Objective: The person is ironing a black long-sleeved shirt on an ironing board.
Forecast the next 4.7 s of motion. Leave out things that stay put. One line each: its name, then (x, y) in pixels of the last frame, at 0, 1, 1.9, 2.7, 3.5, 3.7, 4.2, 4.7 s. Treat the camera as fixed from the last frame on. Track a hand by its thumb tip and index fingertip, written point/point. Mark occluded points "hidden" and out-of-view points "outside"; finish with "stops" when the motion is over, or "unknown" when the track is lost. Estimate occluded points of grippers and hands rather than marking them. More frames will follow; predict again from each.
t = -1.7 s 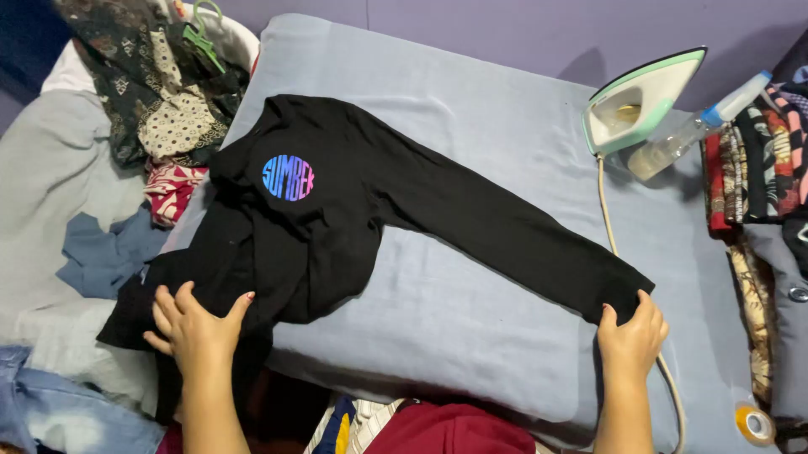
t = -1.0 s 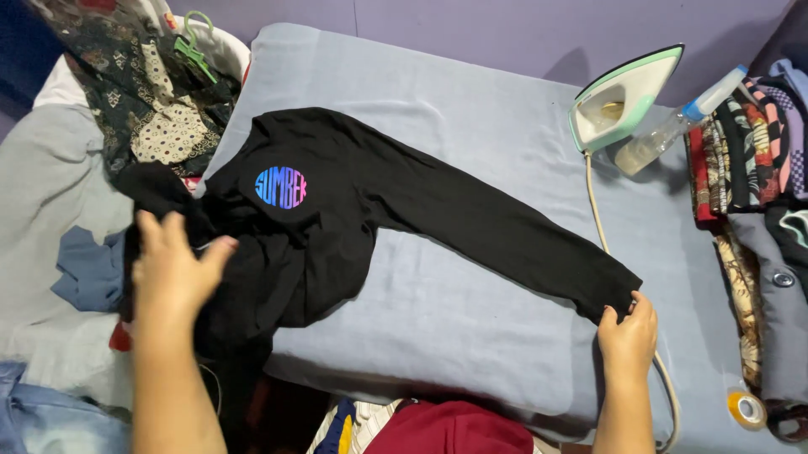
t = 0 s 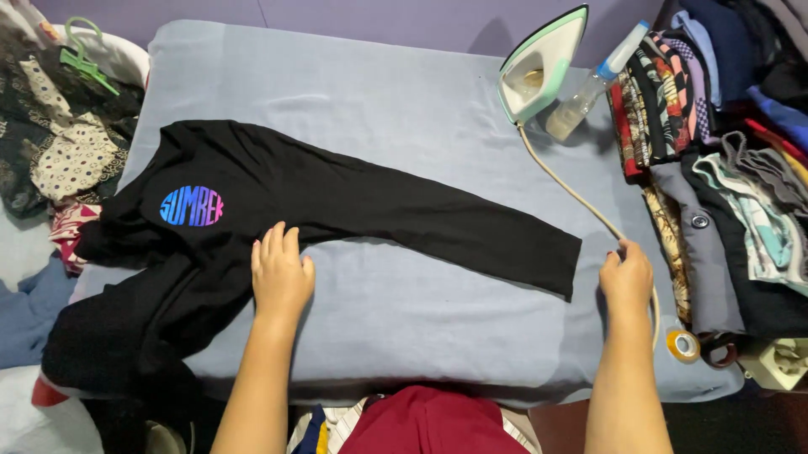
black long-sleeved shirt: (240, 221) (211, 255) (260, 208) (268, 210) (270, 215) (266, 216) (266, 201) (259, 207)
left hand: (305, 258)/(293, 230) (271, 200)/(261, 192) (350, 178)/(322, 153) (365, 213)/(337, 190) (338, 245)/(331, 228) (326, 240)/(326, 235) (313, 230)/(314, 223) (315, 229)/(311, 227)
right hand: (614, 251)/(625, 242) (566, 243)/(569, 242) (549, 224)/(550, 218) (611, 238)/(610, 246) (609, 233)/(618, 238) (591, 253)/(619, 242) (604, 245)/(624, 230) (610, 263)/(612, 252)

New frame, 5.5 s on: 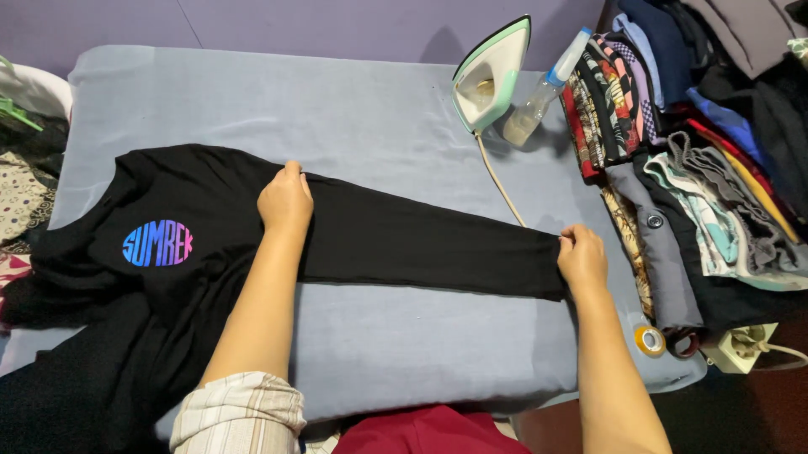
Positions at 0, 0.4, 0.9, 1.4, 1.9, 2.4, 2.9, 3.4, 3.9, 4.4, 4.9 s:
white and mint green iron: (489, 78) (489, 78) (489, 78) (489, 78) (489, 78) (489, 78) (489, 78) (489, 78) (489, 78) (520, 99) (638, 187)
clear spray bottle with blue nozzle: (537, 102) (537, 102) (537, 102) (548, 151) (440, 330) (557, 384) (624, 336) (569, 104) (561, 101) stops
left hand: (305, 174)/(299, 175) (334, 215)/(301, 188) (327, 190)/(286, 161) (307, 204)/(282, 178) (222, 225)/(230, 211) (248, 221)/(247, 211) (262, 226)/(250, 214) (261, 231)/(246, 214) (262, 232)/(244, 214) (264, 230)/(246, 211) (345, 239)/(328, 230)
right hand: (559, 238)/(564, 235) (483, 272)/(493, 237) (539, 111)/(567, 93) (554, 131)/(575, 90) (404, 320)/(405, 296) (526, 355)/(535, 337) (617, 307)/(631, 283) (577, 78)/(605, 56) (487, 124)/(517, 97) (529, 94)/(542, 70) (665, 179)/(679, 153)

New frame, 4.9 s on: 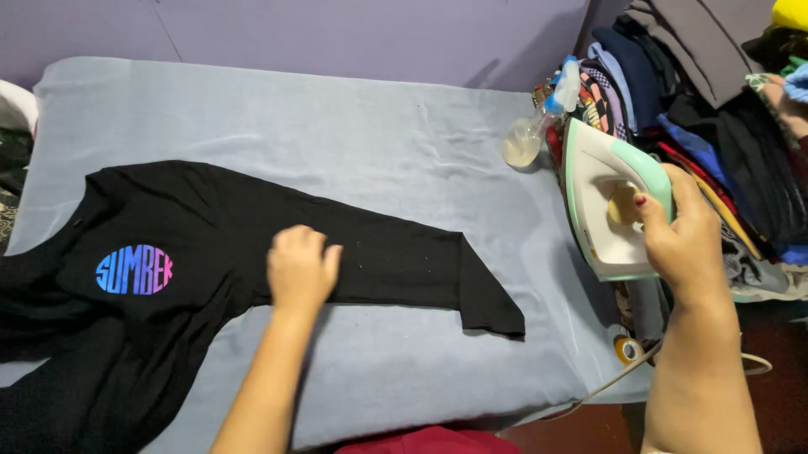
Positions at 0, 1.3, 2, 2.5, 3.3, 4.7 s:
white and mint green iron: (615, 202) (531, 273) (533, 265) (504, 274) (502, 286) (400, 240)
left hand: (337, 248)/(321, 240) (393, 219)/(387, 214) (421, 254)/(410, 230) (441, 285)/(431, 249) (223, 209)/(192, 191) (225, 189)/(214, 187)
right hand: (640, 195)/(651, 172) (547, 259)/(549, 240) (539, 237)/(554, 229) (508, 260)/(518, 241) (505, 279)/(515, 263) (387, 218)/(408, 210)

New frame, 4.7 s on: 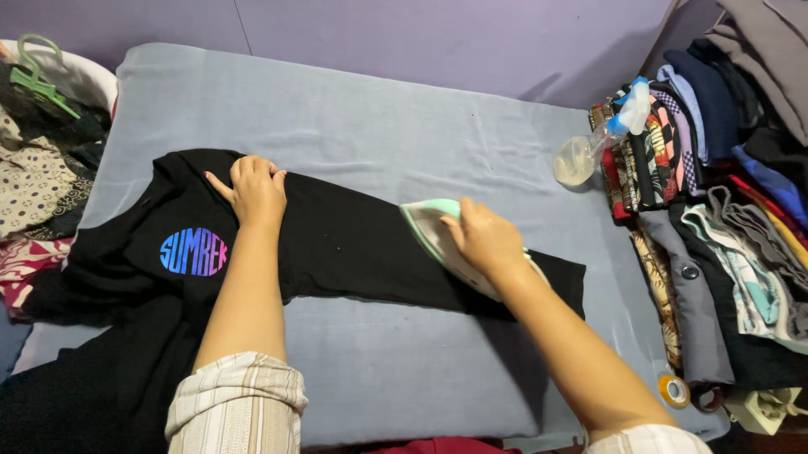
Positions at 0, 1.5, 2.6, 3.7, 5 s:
white and mint green iron: (454, 242) (531, 293) (306, 193) (365, 197) (424, 279)
left hand: (283, 175)/(273, 173) (293, 290)/(296, 274) (282, 290)/(281, 280) (283, 286)/(278, 278) (263, 289)/(269, 284)
right hand: (444, 219)/(466, 212) (537, 295)/(562, 281) (279, 170)/(306, 163) (350, 169)/(377, 163) (426, 277)/(452, 259)

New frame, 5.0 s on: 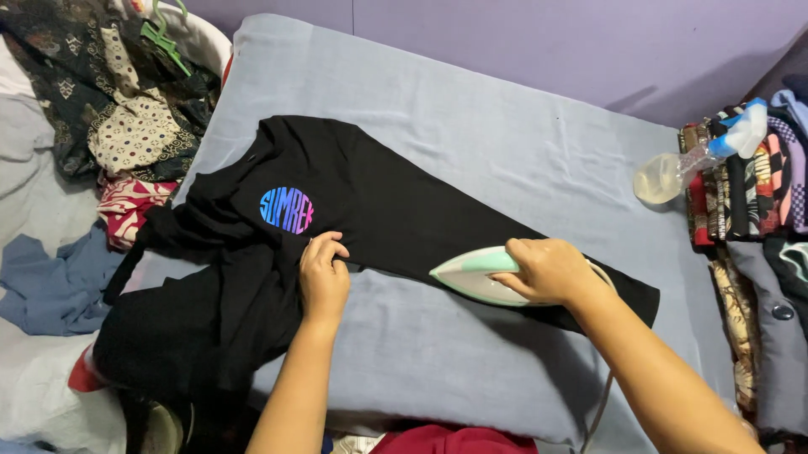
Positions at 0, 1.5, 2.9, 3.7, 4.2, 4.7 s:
white and mint green iron: (490, 276) (447, 214) (660, 329) (553, 302) (676, 308) (686, 357)
left hand: (334, 257)/(341, 254) (379, 272)/(383, 262) (505, 258)/(489, 219) (477, 244)/(460, 210) (472, 241)/(460, 208) (567, 267)/(565, 231)
right hand: (493, 275)/(522, 262) (433, 187)/(459, 185) (661, 329)/(693, 323) (541, 298)/(573, 291) (681, 281)/(720, 293) (693, 336)/(729, 351)

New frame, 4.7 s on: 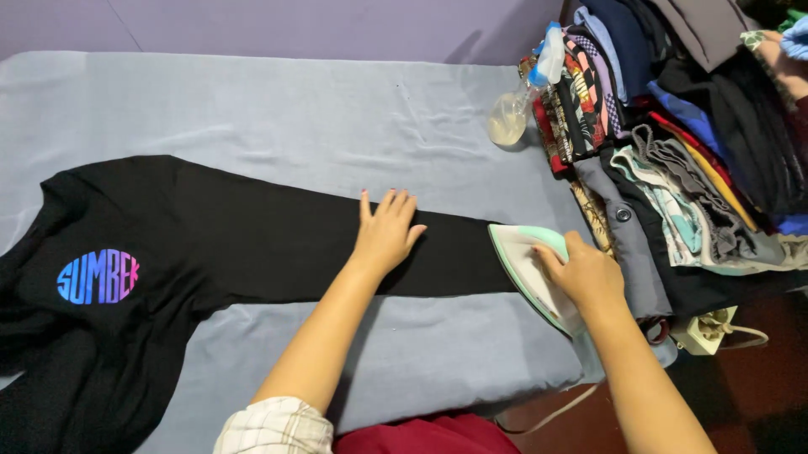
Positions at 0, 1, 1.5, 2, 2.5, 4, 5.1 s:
black long-sleeved shirt: (183, 271) (183, 271) (183, 271) (183, 271) (183, 271) (191, 269) (159, 246)
white and mint green iron: (537, 271) (523, 254) (482, 250) (417, 247) (469, 232) (568, 197) (568, 197)
left hand: (421, 226)/(408, 194) (436, 219)/(420, 213) (382, 215)/(368, 209) (276, 220)/(240, 199) (265, 217)/(220, 196) (129, 198)/(129, 187) (108, 282)/(120, 254)
right hand: (535, 251)/(567, 253) (517, 240)/(550, 238) (476, 251)/(507, 241) (407, 243)/(438, 231) (461, 208)/(492, 206) (488, 241)/(486, 222) (519, 323)/(511, 311)

